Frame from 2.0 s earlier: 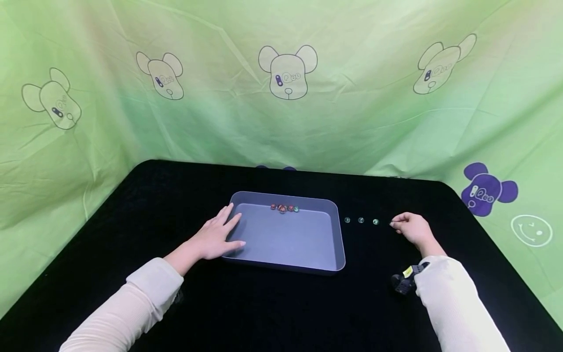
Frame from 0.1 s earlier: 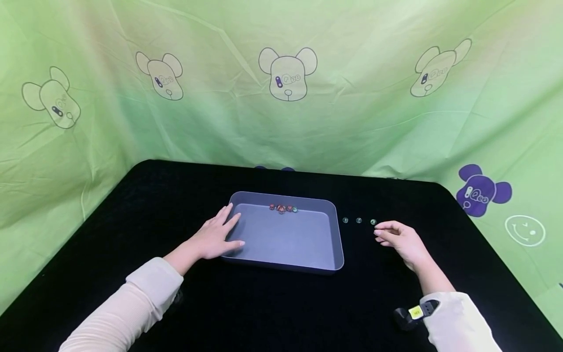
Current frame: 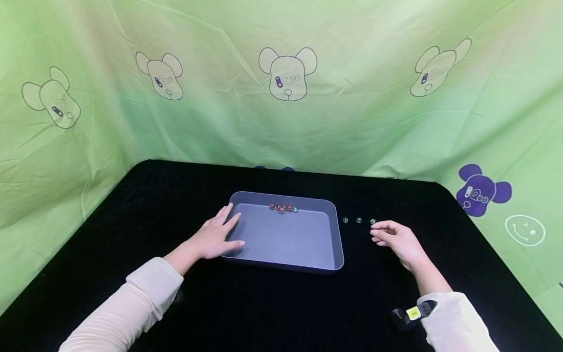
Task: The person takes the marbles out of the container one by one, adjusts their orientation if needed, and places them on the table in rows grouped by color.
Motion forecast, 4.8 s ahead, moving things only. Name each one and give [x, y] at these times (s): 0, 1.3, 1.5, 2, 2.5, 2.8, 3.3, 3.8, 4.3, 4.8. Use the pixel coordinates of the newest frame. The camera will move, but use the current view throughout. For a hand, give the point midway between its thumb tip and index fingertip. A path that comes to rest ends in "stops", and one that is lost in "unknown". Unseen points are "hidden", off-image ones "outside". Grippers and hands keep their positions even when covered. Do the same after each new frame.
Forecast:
right hand: [386, 231] [346, 217] [339, 214] [327, 213] [319, 208] [317, 205] [315, 203] [314, 201] [313, 205] [312, 209]

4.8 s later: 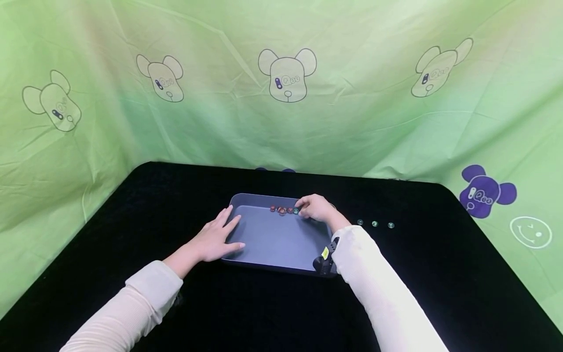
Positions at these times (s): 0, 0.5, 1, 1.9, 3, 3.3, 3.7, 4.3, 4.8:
green glass marble: [296, 210] [296, 211] [298, 211] [300, 212] [302, 212] [308, 214] [324, 217] [348, 224] [370, 230]
right hand: [313, 211] [311, 212] [312, 213] [315, 216] [316, 212] [322, 215] [338, 218] [363, 224] [384, 229]

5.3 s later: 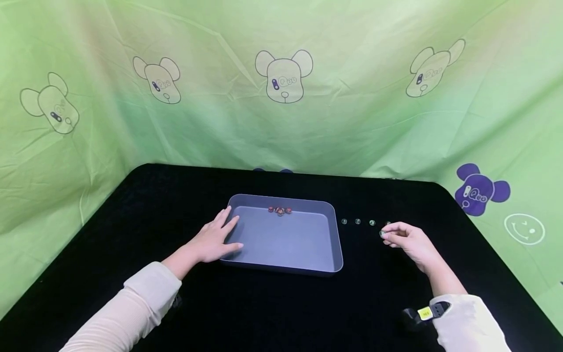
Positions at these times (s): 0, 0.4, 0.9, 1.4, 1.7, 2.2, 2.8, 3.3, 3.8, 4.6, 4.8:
green glass marble: [383, 234] [395, 232] [405, 229] stops
right hand: [397, 232] [409, 233] [418, 229] [423, 226] [422, 226] [420, 226] [423, 226] [421, 226] [399, 229] [367, 229] [361, 229]

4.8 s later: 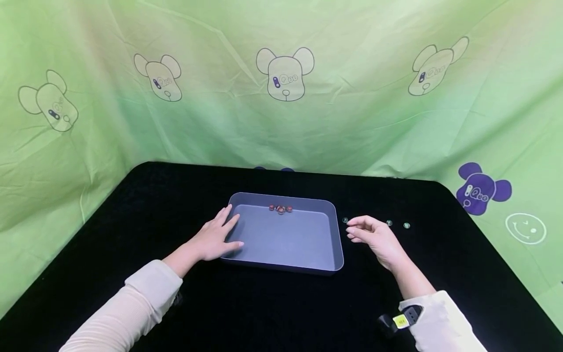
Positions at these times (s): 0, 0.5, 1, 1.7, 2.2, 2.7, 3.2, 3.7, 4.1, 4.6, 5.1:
right hand: [362, 228] [348, 225] [331, 219] [312, 209] [306, 206] [300, 204] [298, 206] [296, 208] [296, 210] stops

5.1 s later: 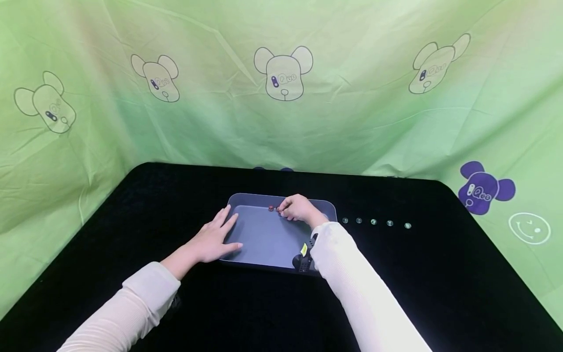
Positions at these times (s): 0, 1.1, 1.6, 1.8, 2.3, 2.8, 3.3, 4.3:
red glass marble: [281, 213] [282, 214] [283, 214] [283, 213] [282, 212] [289, 211] [300, 214] [338, 219]
right hand: [296, 214] [298, 218] [298, 217] [297, 216] [296, 212] [303, 212] [314, 215] [351, 220]

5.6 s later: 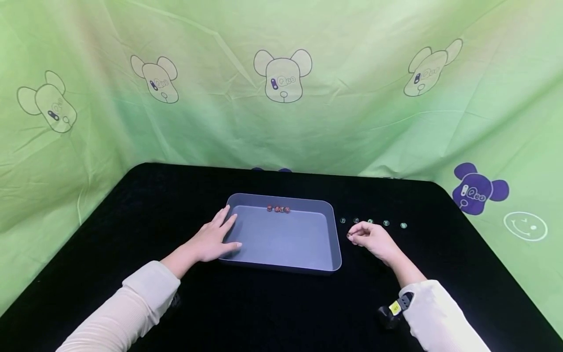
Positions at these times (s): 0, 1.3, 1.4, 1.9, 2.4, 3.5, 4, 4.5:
right hand: [364, 236] [360, 238] [361, 238] [364, 237] [366, 238] [335, 227] [321, 220] [313, 215]

